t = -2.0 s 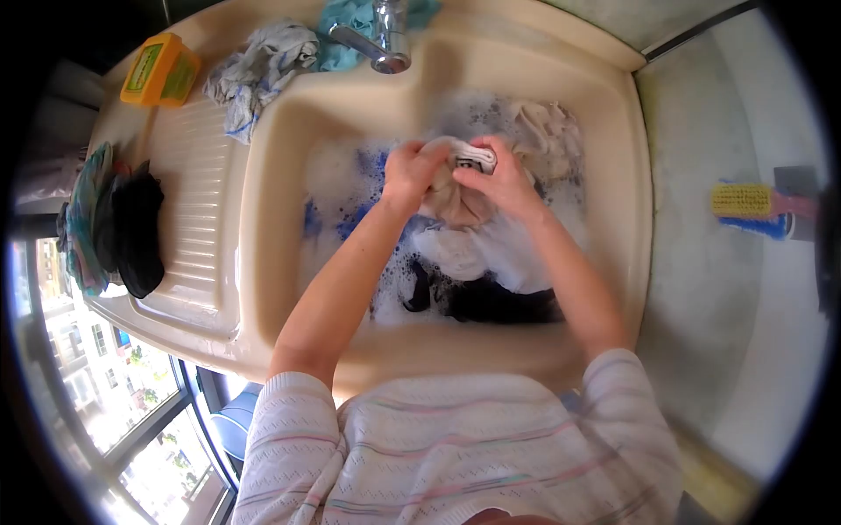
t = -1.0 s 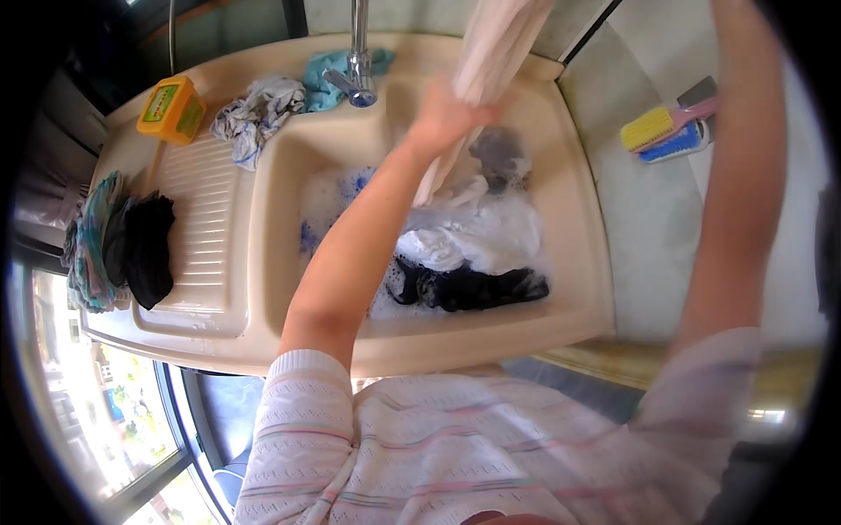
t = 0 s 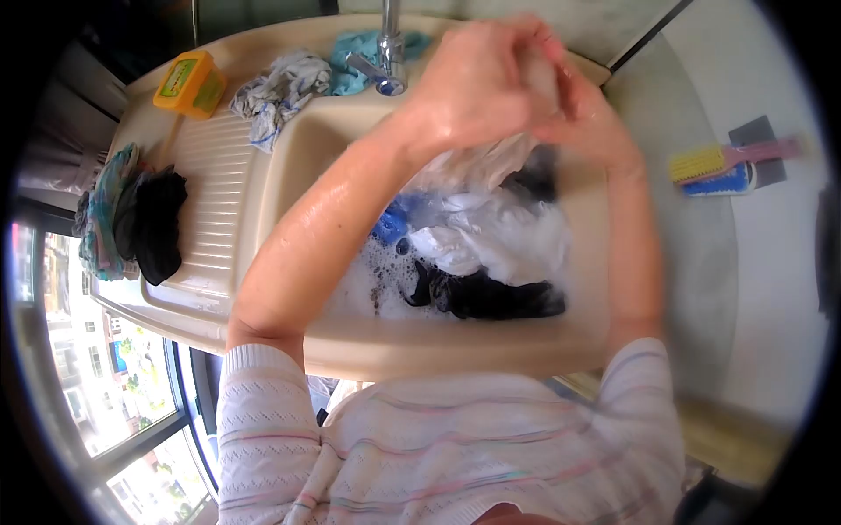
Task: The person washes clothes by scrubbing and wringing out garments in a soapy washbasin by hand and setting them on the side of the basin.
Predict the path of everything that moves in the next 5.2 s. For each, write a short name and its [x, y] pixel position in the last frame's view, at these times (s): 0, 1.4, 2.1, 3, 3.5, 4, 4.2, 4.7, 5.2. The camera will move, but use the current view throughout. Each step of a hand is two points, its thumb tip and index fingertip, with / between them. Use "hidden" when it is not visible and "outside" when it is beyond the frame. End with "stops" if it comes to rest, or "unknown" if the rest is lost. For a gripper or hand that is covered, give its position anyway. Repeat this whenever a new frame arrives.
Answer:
pale pink garment: [493, 155] [479, 199] [455, 206] [458, 208] [448, 217] [437, 208] [459, 215] [475, 136] [473, 160]
left hand: [539, 101]/[541, 62] [480, 225]/[517, 230] [457, 179]/[472, 196] [462, 179]/[476, 201] [475, 202]/[459, 204] [445, 167]/[429, 147] [413, 180]/[475, 172] [475, 216]/[461, 190] [506, 228]/[509, 206]
right hand: [531, 124]/[528, 54] [524, 117]/[478, 91] [471, 127]/[455, 118] [488, 116]/[456, 100] [434, 142]/[437, 140] [429, 215]/[413, 198] [480, 167]/[464, 151] [439, 138]/[446, 140] [483, 88]/[487, 93]

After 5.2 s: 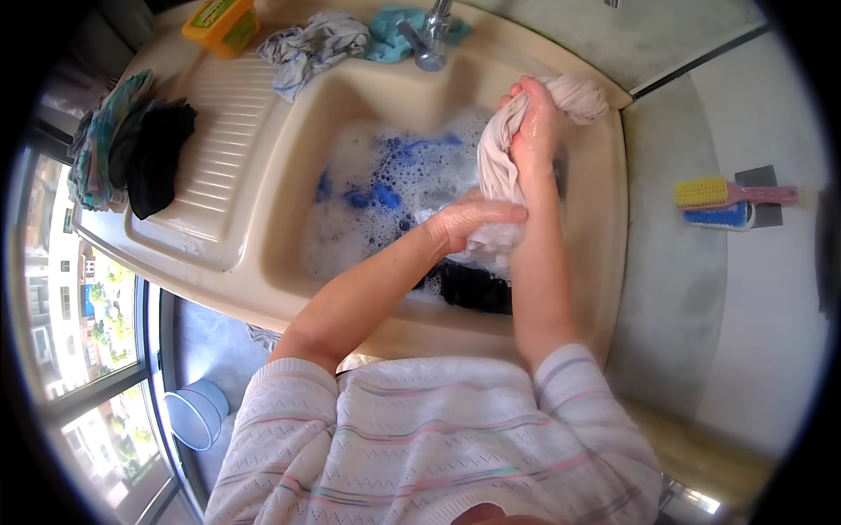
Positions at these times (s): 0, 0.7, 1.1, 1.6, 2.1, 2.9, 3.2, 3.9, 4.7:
pale pink garment: [503, 144] [502, 136] [480, 130] [438, 182] [437, 172] [141, 133] stops
white garment: [453, 199] [453, 199] [453, 199] [453, 199] [453, 199] [465, 234] [473, 219] [494, 213] [476, 197]
left hand: [525, 215]/[526, 197] [446, 136]/[461, 124] [516, 183]/[514, 157] [543, 301]/[543, 291] [422, 225]/[431, 137] [139, 148]/[105, 146] [140, 139]/[120, 126] [475, 217]/[472, 188] [449, 171]/[460, 172]
right hand: [525, 81]/[527, 87] [529, 105]/[533, 106] [466, 145]/[463, 145] [452, 243]/[449, 228] [464, 195]/[457, 179] [462, 184]/[474, 169] [505, 179]/[505, 183] [503, 212]/[520, 186] [461, 167]/[465, 164]

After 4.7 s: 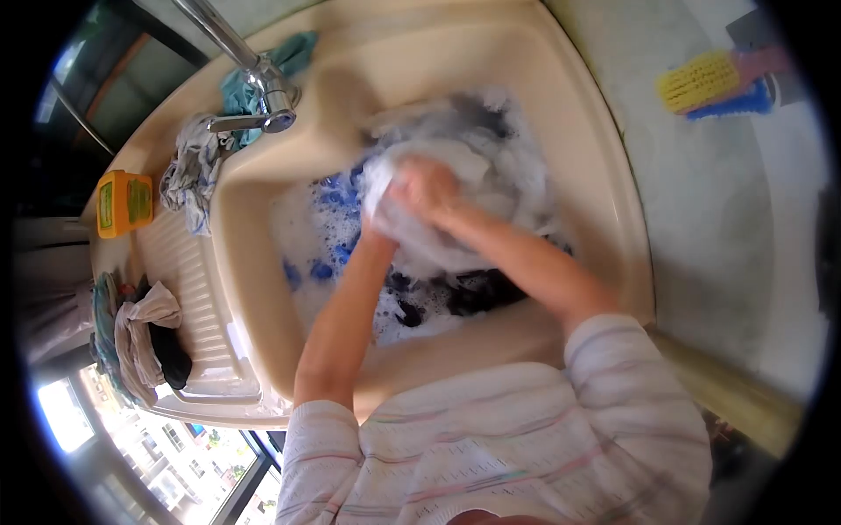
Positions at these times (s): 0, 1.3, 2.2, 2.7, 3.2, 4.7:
white garment: [434, 197] [391, 181] [409, 207] [381, 236] [277, 359] [419, 225]
left hand: [391, 188]/[405, 178] [285, 187]/[290, 152] [307, 243]/[300, 233] unknown
right hand: [390, 190]/[395, 181] [500, 153]/[505, 140] [457, 139]/[459, 134] unknown

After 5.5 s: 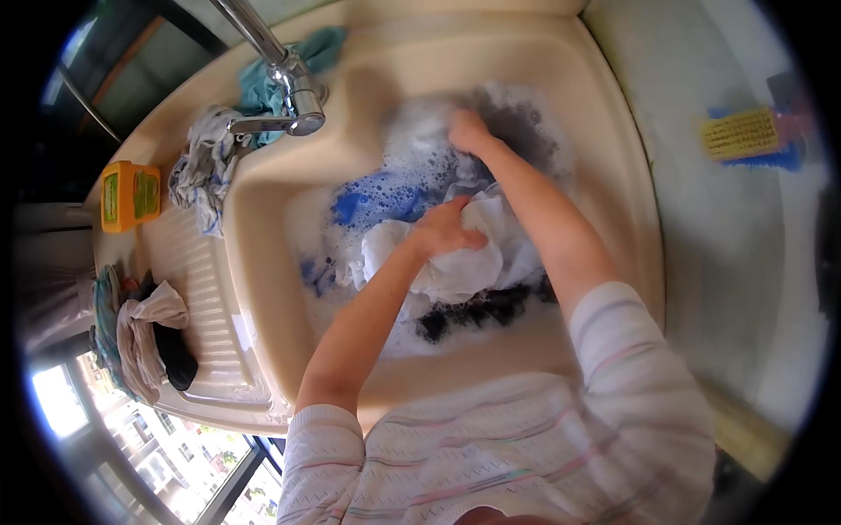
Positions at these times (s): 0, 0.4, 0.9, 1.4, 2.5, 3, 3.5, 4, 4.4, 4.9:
white garment: [440, 256] [436, 264] [461, 254] [381, 208] [445, 223] [446, 221] [447, 208] [433, 251] [438, 207] [429, 244]
left hand: [483, 243]/[470, 203] [498, 246]/[475, 212] [472, 251]/[475, 229] [164, 261]/[160, 154] [426, 188]/[424, 184] [395, 163]/[409, 161] [386, 158]/[412, 157] [401, 190]/[418, 180] [372, 161]/[406, 163] [406, 190]/[421, 187]
right hand: [447, 130]/[449, 125] [396, 156]/[391, 140] [537, 228]/[533, 211] [519, 152]/[510, 123] [394, 191]/[404, 181] [463, 128]/[477, 125] [452, 154]/[456, 138] [394, 197]/[402, 194] [473, 131]/[482, 120] [405, 172]/[412, 158]

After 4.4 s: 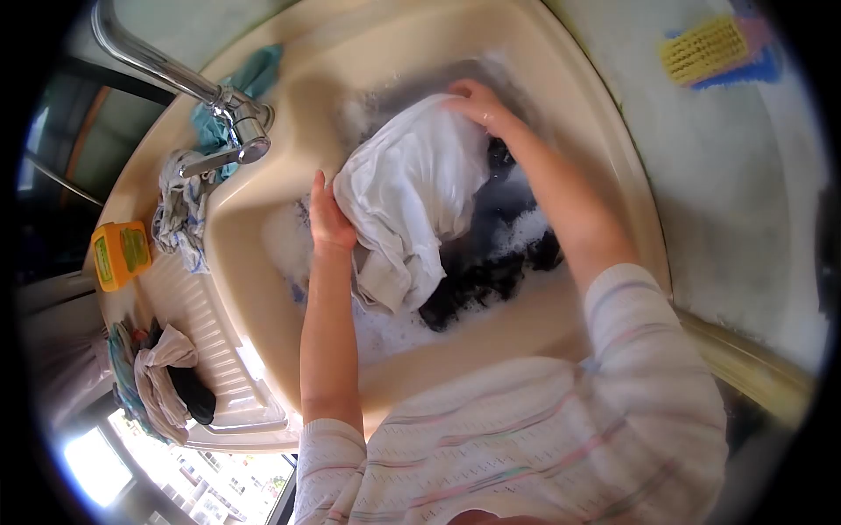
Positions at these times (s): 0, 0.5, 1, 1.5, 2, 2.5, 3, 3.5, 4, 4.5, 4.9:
white garment: [407, 197] [407, 236] [350, 227] [401, 176] [391, 182] [403, 220] [407, 185] [408, 194] [404, 189] [407, 196] [408, 217]
left hand: [330, 168]/[365, 161] [372, 187]/[387, 181] [215, 198]/[253, 167] [401, 180]/[366, 164] [349, 165]/[377, 157] [357, 173]/[378, 162] [369, 180]/[355, 174] [370, 168]/[393, 160] [357, 179]/[362, 177] [370, 170]/[397, 167] [375, 183]/[392, 181]
right hand: [427, 113]/[437, 100] [368, 170]/[374, 155] [456, 199]/[438, 167] [431, 112]/[431, 78] [401, 167]/[403, 149] [360, 197]/[369, 190] [440, 132]/[448, 106] [400, 245]/[382, 222] [446, 130]/[444, 106] [404, 214]/[398, 186] [391, 145]/[408, 139]

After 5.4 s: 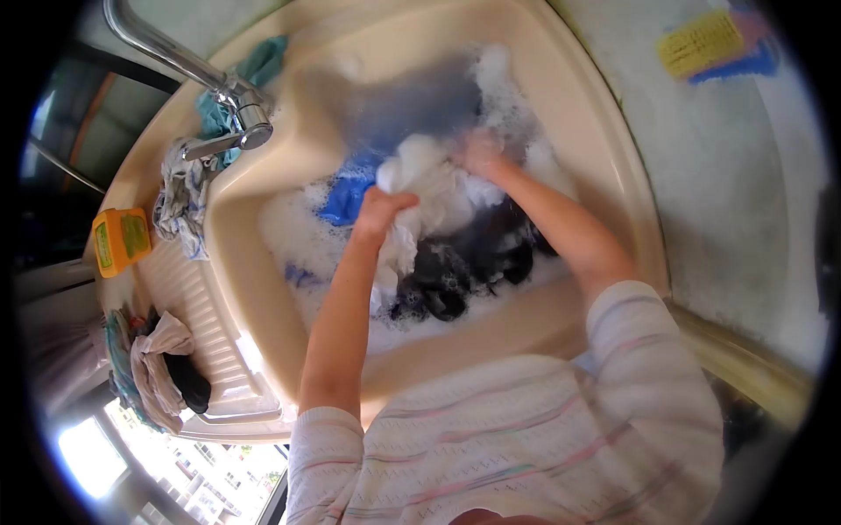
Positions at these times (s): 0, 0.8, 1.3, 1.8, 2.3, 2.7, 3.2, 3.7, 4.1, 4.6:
white garment: [427, 197] [429, 180] [434, 167] [410, 170] [434, 171] [439, 186] [439, 169] [453, 160] [414, 179] [417, 229]
small beige cloth: hidden hidden hidden hidden [351, 228] [395, 199] [273, 240] [294, 246] stops
left hand: [416, 192]/[404, 184] [445, 148]/[416, 121] [400, 202]/[385, 182] [371, 171]/[372, 165] [410, 262]/[407, 245] [387, 219]/[379, 211] [329, 238]/[311, 233] [407, 221]/[392, 206] [325, 256]/[328, 230] [343, 327]/[360, 311]
right hand: [442, 159]/[449, 136] [465, 58]/[463, 41] [422, 150]/[433, 136] [436, 137]/[443, 140] [417, 197]/[409, 173] [448, 147]/[441, 139] [471, 87]/[474, 73] [460, 140]/[461, 126] [497, 56]/[490, 55] [505, 155]/[502, 160]

